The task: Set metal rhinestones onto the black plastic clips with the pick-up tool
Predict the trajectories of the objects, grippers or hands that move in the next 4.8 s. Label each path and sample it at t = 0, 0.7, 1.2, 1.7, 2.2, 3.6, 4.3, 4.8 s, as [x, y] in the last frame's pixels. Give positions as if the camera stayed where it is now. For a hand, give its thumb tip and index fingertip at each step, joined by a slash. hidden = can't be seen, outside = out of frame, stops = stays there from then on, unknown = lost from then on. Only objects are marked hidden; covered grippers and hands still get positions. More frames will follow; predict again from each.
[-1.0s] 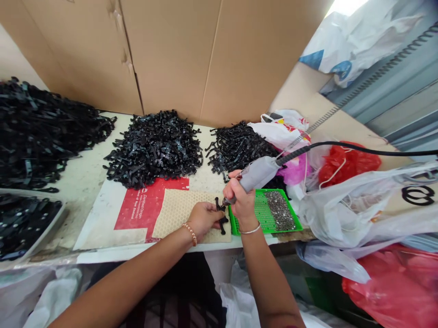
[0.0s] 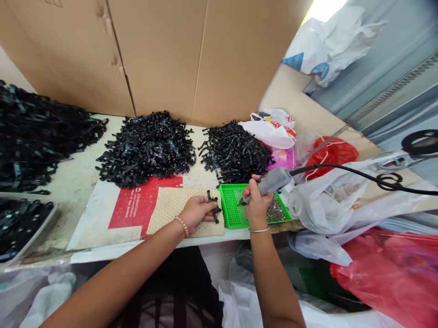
grey corded electric tool: [268, 184] [268, 184] [269, 183] [270, 184] [269, 183] [262, 188] stops
right hand: [252, 180]/[254, 178] [251, 180]/[253, 178] [252, 180]/[253, 178] [252, 181]/[254, 179] [252, 180]/[253, 178] [241, 183]/[243, 180] stops

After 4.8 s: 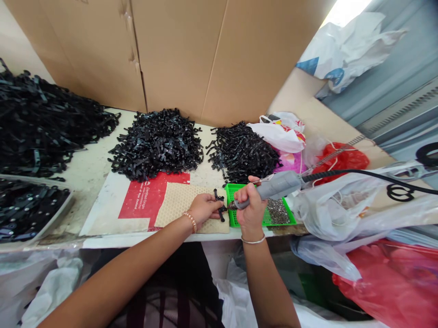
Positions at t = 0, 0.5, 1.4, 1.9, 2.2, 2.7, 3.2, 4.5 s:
grey corded electric tool: [269, 190] [270, 190] [263, 189] [272, 190] [282, 185] [275, 186] [273, 185] [265, 180]
right hand: [249, 184]/[251, 180] [250, 184]/[251, 180] [242, 186]/[244, 184] [249, 185]/[250, 179] [266, 180]/[268, 178] [260, 182]/[262, 180] [259, 182]/[260, 180] [247, 175]/[248, 172]

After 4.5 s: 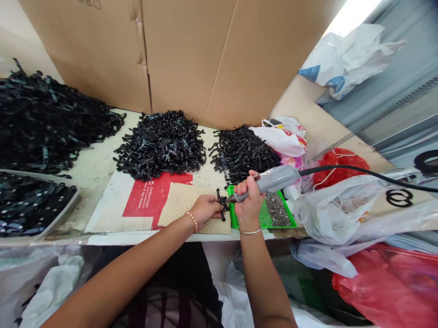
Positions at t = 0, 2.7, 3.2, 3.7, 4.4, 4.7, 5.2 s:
grey corded electric tool: [267, 183] hidden hidden [261, 154] stops
black plastic clip assembly: [222, 204] [6, 172] hidden hidden hidden hidden hidden
black plastic clip assembly: hidden hidden hidden hidden [32, 131] [121, 194] [154, 219]
left hand: [226, 209]/[226, 205] [24, 181]/[33, 173] outside [45, 160]/[47, 160] [50, 130]/[53, 133] [124, 186]/[137, 185] [152, 223]/[161, 222]

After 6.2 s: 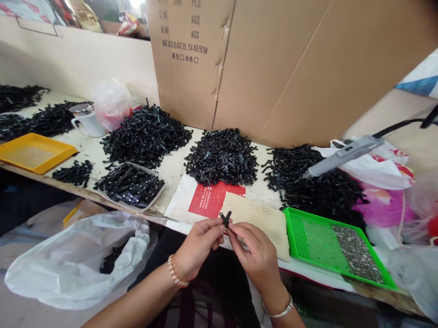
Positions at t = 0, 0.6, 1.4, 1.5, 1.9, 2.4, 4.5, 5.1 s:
black plastic clip assembly: [227, 222] [226, 220] [226, 221] [226, 221] [227, 222] [218, 214] [213, 230] [217, 240]
left hand: [229, 228]/[231, 230] [228, 224]/[228, 230] [228, 225]/[229, 229] [228, 226]/[228, 229] [229, 225]/[229, 230] [219, 209]/[221, 221] [214, 236]/[219, 250] [214, 234]/[217, 238]
right hand: [233, 232]/[229, 228] [231, 230]/[226, 225] [230, 231]/[225, 225] [230, 231]/[226, 225] [231, 231]/[228, 227] [224, 228]/[218, 217] [219, 226]/[219, 214] [221, 227]/[222, 219]

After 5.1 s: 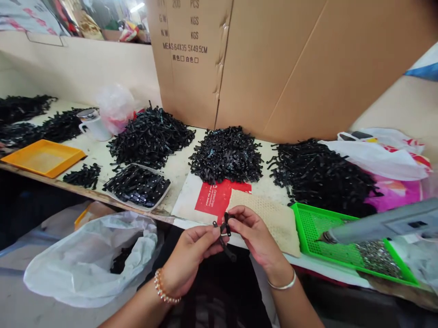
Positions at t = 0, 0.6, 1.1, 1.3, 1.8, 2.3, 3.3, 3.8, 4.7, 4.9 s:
grey corded electric tool: [383, 225] [383, 225] [383, 225] [383, 225] [383, 225] [383, 225] [382, 183] [404, 222] [399, 223] [397, 223]
black plastic clip assembly: [225, 236] [229, 236] [229, 235] [228, 233] [227, 233] [214, 224] [280, 213] [287, 222] stops
left hand: [222, 230]/[226, 234] [233, 233]/[235, 245] [235, 232]/[235, 241] [234, 230]/[233, 241] [232, 230]/[231, 238] [221, 222]/[204, 208] [282, 213]/[279, 211] [297, 223]/[287, 220] [295, 226]/[287, 223] [299, 227]/[287, 223]
right hand: [229, 223]/[230, 215] [231, 220]/[233, 209] [232, 218]/[232, 208] [231, 220]/[231, 208] [229, 220]/[230, 209] [225, 223]/[226, 221] [337, 190]/[363, 178] [355, 212]/[357, 208] [350, 214]/[350, 210] [347, 213]/[348, 210]

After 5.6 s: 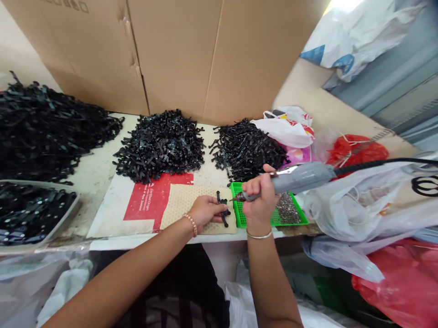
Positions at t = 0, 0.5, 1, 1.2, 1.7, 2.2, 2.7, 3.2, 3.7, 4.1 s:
grey corded electric tool: [287, 181] [270, 179] [270, 178] [269, 178] [258, 174] [290, 181] [301, 205] [296, 197] [292, 196] [292, 197]
right hand: [267, 173]/[266, 169] [252, 172]/[253, 169] [251, 173]/[252, 170] [250, 173]/[252, 170] [237, 175]/[239, 175] [260, 174]/[262, 167] [276, 191]/[278, 188] [270, 188]/[272, 185] [268, 189]/[269, 187] [268, 189]/[270, 188]

